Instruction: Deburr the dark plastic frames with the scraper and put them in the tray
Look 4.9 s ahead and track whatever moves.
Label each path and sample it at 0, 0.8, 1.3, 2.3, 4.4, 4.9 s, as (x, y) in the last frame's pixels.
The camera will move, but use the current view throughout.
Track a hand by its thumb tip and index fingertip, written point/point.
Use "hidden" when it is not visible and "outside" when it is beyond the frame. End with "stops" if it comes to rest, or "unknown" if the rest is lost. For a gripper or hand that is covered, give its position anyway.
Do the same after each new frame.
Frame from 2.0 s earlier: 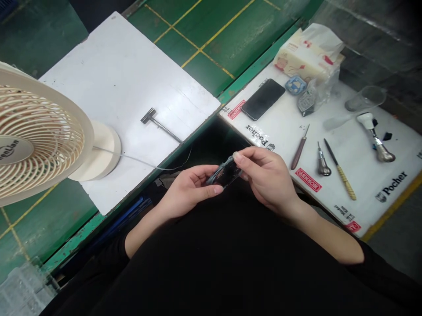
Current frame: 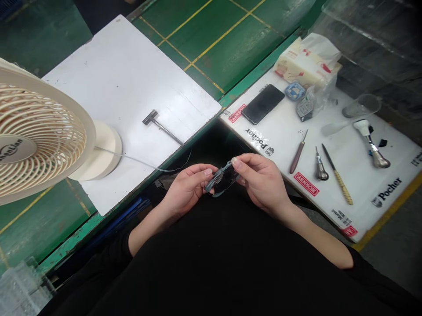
left hand: (216, 171)/(218, 171) (227, 195)/(217, 184) (215, 176)/(213, 170) (216, 173)/(214, 173) unknown
right hand: (232, 160)/(231, 166) (230, 194)/(226, 189) (236, 170)/(232, 170) (229, 161)/(228, 166) unknown

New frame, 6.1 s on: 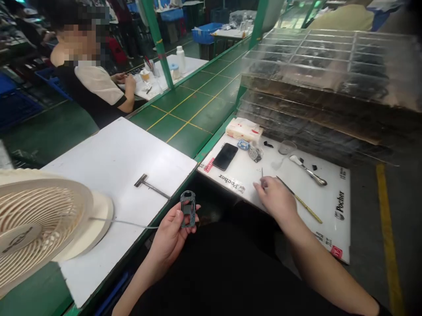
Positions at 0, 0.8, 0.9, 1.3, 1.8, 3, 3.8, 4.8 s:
dark plastic frame: (189, 210) (185, 218) (185, 218) (185, 216) (181, 225) (203, 248) (185, 245) (179, 239)
scraper with red-brown handle: (263, 182) (249, 183) (251, 183) (251, 183) (226, 205) (197, 207) (209, 218) (197, 234)
left hand: (184, 206)/(191, 201) (182, 221)/(185, 212) (182, 222)/(184, 213) (181, 219)/(182, 213) (171, 231)/(179, 219) (198, 250)/(205, 239) (180, 252)/(185, 242) (173, 255)/(179, 219)
right hand: (257, 183)/(258, 183) (253, 189)/(249, 180) (254, 189)/(250, 180) (255, 186)/(250, 179) (232, 213)/(225, 202) (191, 224)/(200, 226) (215, 227)/(205, 213) (213, 236)/(195, 232)

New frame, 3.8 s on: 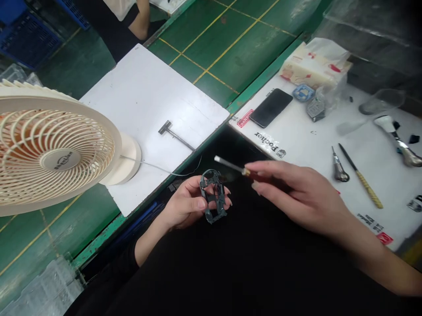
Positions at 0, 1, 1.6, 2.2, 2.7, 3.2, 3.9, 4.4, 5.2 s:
dark plastic frame: (214, 196) (208, 189) (210, 191) (211, 203) (216, 225) (212, 222) (212, 206) (214, 201) (216, 196)
scraper with red-brown handle: (249, 174) (234, 189) (238, 190) (240, 196) (250, 211) (250, 210) (248, 207) (248, 206) (250, 204)
left hand: (210, 201)/(212, 192) (201, 202)/(208, 169) (211, 209)/(213, 174) (205, 214)/(214, 179) (207, 253)/(221, 205) (210, 255)/(218, 205) (217, 237)/(220, 188) (221, 227)/(224, 187) (223, 221)/(222, 178)
right hand: (251, 184)/(240, 168) (247, 193)/(227, 186) (253, 190)/(233, 187) (258, 194)/(235, 190) (277, 208)/(242, 204) unknown

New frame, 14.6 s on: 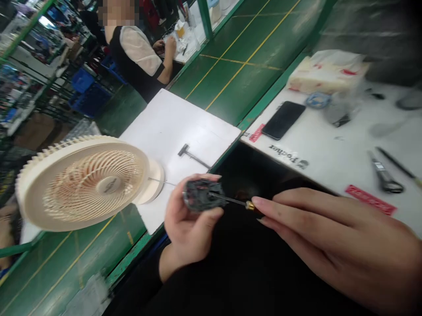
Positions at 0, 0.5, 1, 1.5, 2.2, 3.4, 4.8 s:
dark plastic frame: hidden (232, 189) (253, 196) (246, 200) (250, 197) (254, 209) (250, 194)
scraper with red-brown handle: (253, 206) (352, 155) (353, 164) stops
right hand: (279, 223)/(252, 203) (352, 169)/(339, 163) (264, 188)/(261, 194) (248, 188)/(256, 198) (258, 198)/(257, 203) (262, 200)/(257, 200) (260, 204)/(254, 202)

